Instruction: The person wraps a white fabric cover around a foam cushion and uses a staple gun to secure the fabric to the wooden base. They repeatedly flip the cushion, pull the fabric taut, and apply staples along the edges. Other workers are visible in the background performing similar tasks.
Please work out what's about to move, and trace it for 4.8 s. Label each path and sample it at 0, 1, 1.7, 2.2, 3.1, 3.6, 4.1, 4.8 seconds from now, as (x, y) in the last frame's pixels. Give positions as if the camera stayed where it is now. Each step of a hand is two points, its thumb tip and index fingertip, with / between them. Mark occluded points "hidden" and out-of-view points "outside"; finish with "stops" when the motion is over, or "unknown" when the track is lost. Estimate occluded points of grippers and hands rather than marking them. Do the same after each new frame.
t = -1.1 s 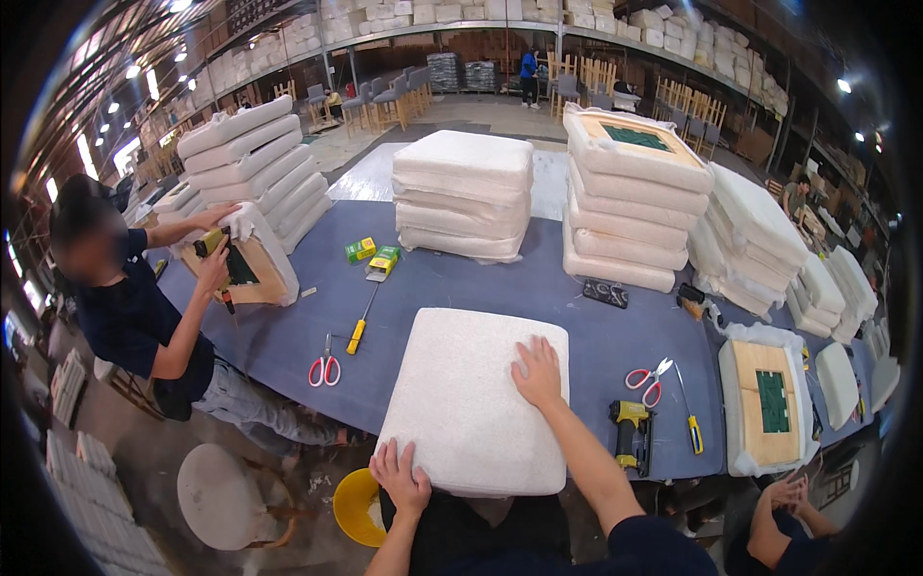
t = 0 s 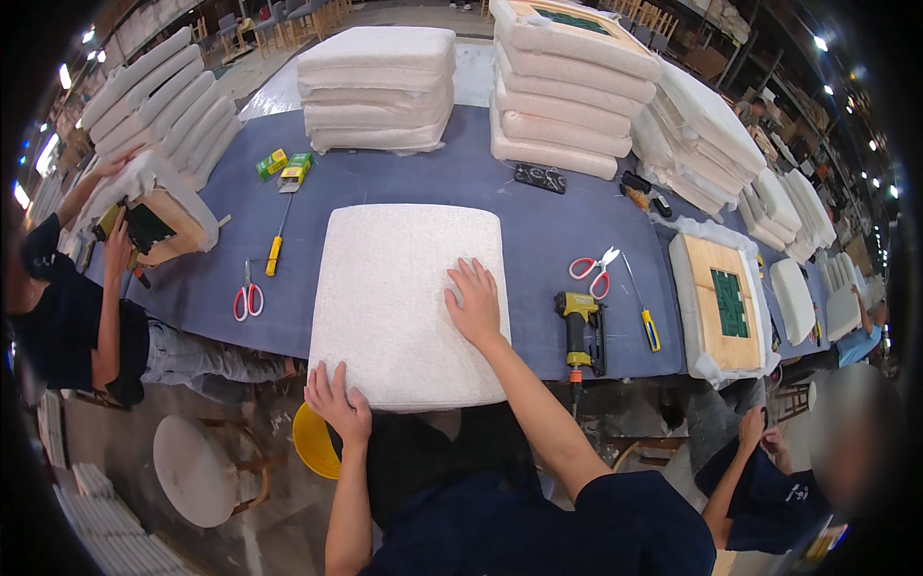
left hand: (354, 391)/(340, 364) (354, 390)/(341, 365) (354, 393)/(339, 369) (354, 405)/(340, 389) (353, 405)/(337, 388) (352, 404)/(337, 387) (352, 406)/(336, 390) (356, 393)/(334, 374)
right hand: (447, 291)/(452, 271) (450, 290)/(452, 273) (529, 203)/(534, 188) (555, 191)/(553, 177) (569, 182)/(562, 181) (570, 181)/(564, 179) (559, 185)/(555, 186) (554, 170)/(551, 166)

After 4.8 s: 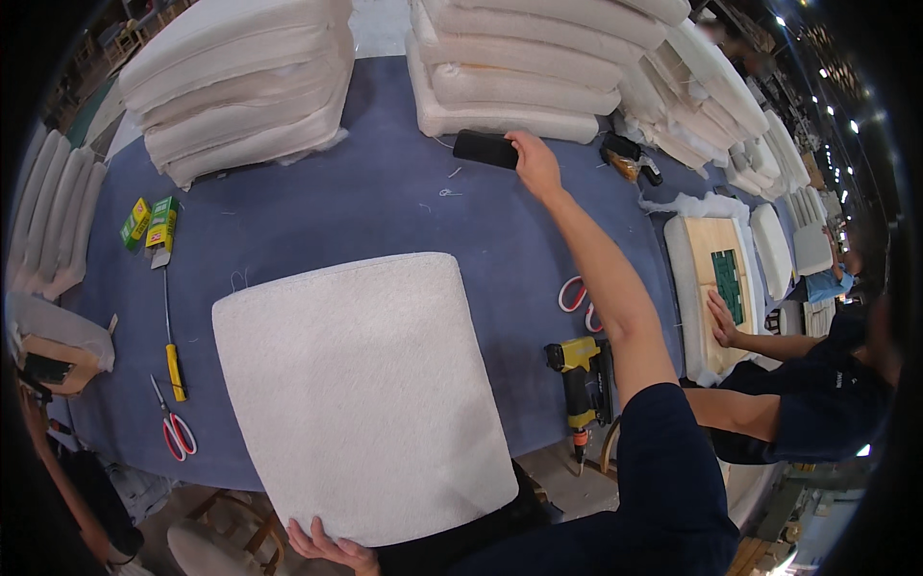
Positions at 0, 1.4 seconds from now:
black smartphone: (486, 148) (487, 237)
right hand: (515, 143)/(509, 138) (616, 157)/(640, 143)

